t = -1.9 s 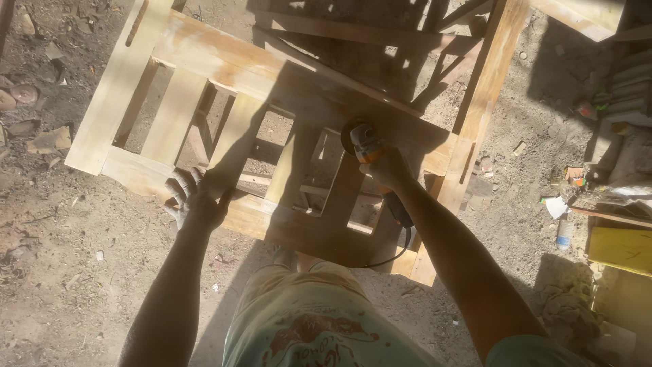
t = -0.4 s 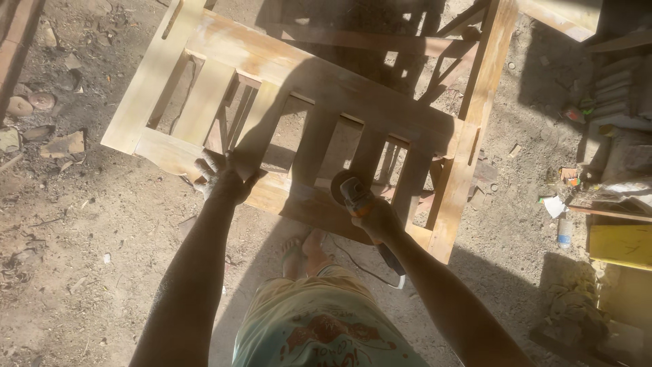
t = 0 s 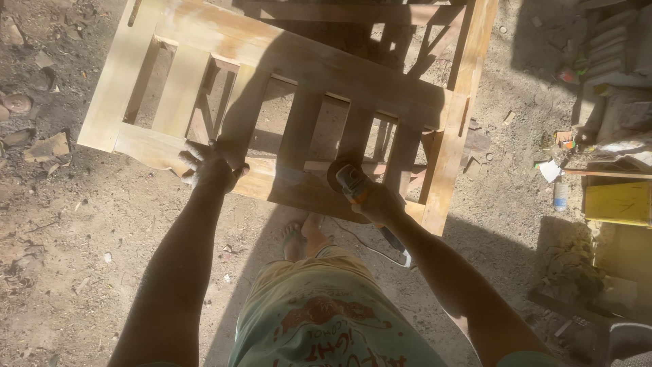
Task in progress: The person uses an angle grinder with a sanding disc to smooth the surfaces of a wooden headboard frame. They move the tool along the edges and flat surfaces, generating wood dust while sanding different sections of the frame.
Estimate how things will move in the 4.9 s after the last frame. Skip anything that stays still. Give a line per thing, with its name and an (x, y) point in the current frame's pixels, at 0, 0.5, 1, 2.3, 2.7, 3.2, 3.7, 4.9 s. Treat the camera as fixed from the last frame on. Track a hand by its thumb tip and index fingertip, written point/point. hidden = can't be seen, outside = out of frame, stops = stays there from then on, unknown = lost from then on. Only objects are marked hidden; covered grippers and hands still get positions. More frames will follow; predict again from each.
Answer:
orange and black angle grinder: (361, 196) (363, 189) (362, 195) (376, 177) (371, 183) (362, 183) (369, 166) (364, 197)
right hand: (354, 207)/(362, 188) (361, 200)/(371, 186) (361, 194)/(369, 177) (366, 193)/(375, 183) (362, 192)/(370, 179) (358, 197)/(365, 181) (362, 178)/(371, 167) (366, 192)/(371, 182)

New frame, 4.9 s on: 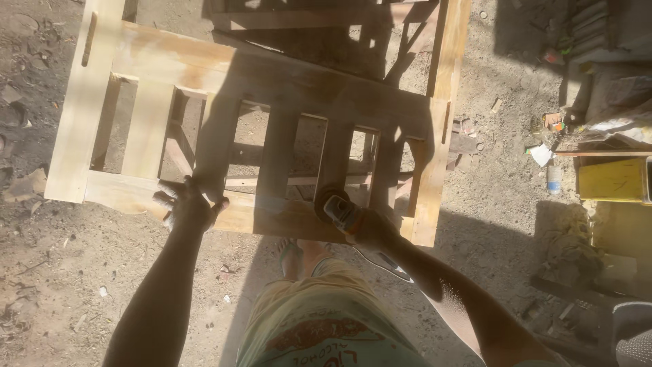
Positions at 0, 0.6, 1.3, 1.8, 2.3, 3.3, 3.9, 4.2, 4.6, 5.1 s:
orange and black angle grinder: (349, 221) (383, 112) (360, 209) (371, 107) (343, 214) (346, 186) (401, 217) (420, 173) (423, 134) (417, 125)
left hand: (227, 203)/(186, 175) (229, 204)/(187, 174) (230, 205)/(187, 176) (230, 203)/(184, 172) (229, 203)/(189, 176) (230, 202)/(187, 173) (228, 203)/(186, 173) (240, 209)/(214, 186) (295, 224)/(240, 196) (295, 226)/(239, 199)
right hand: (351, 217)/(356, 205) (366, 135)/(375, 130) (356, 213)/(361, 197) (360, 131)/(369, 126) (343, 215)/(346, 196) (346, 201)/(350, 183) (391, 231)/(397, 227) (409, 189)/(419, 182) (417, 141)/(424, 122) (406, 144)/(413, 129)

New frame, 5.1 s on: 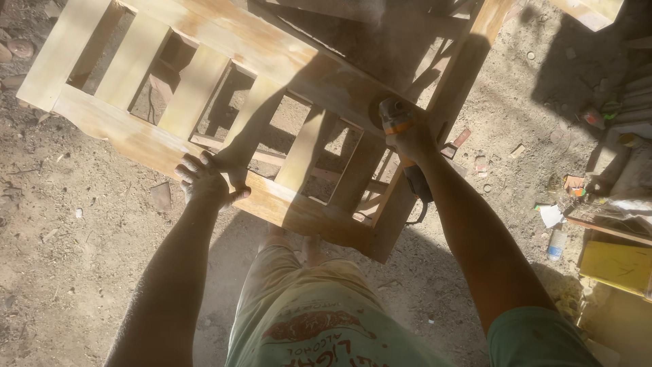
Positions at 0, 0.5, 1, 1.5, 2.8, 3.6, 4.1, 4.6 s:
orange and black angle grinder: (400, 133) (368, 189) (372, 191) (366, 223) (406, 154) (364, 224) (412, 143) (362, 237)
right hand: (383, 148)/(396, 136) (367, 201)/(372, 185) (356, 221)/(362, 202) (361, 230)/(366, 211) (392, 168)/(409, 151) (365, 225)/(373, 211) (394, 163)/(410, 148) (365, 233)/(370, 219)

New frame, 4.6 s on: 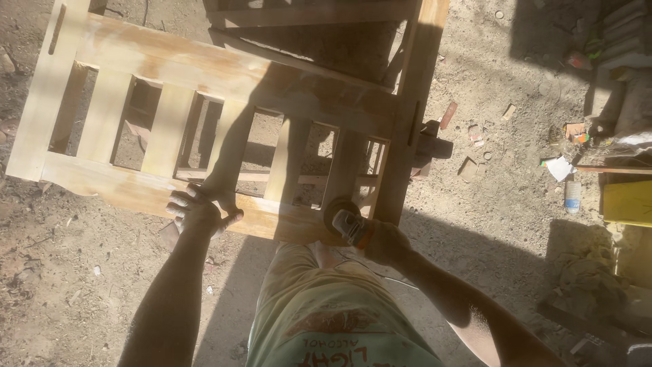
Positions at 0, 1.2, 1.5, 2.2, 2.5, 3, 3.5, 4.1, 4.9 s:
orange and black angle grinder: (359, 233) (359, 191) (387, 119) (363, 179) (391, 103) (352, 235) (354, 241) (396, 248) (404, 245)
right hand: (361, 230)/(363, 215) (358, 204)/(367, 185) (373, 143)/(389, 114) (360, 194)/(367, 175) (377, 125)/(386, 112) (359, 237)/(361, 218) (358, 256)/(363, 237) (400, 242)/(401, 238) (386, 263)/(393, 256)

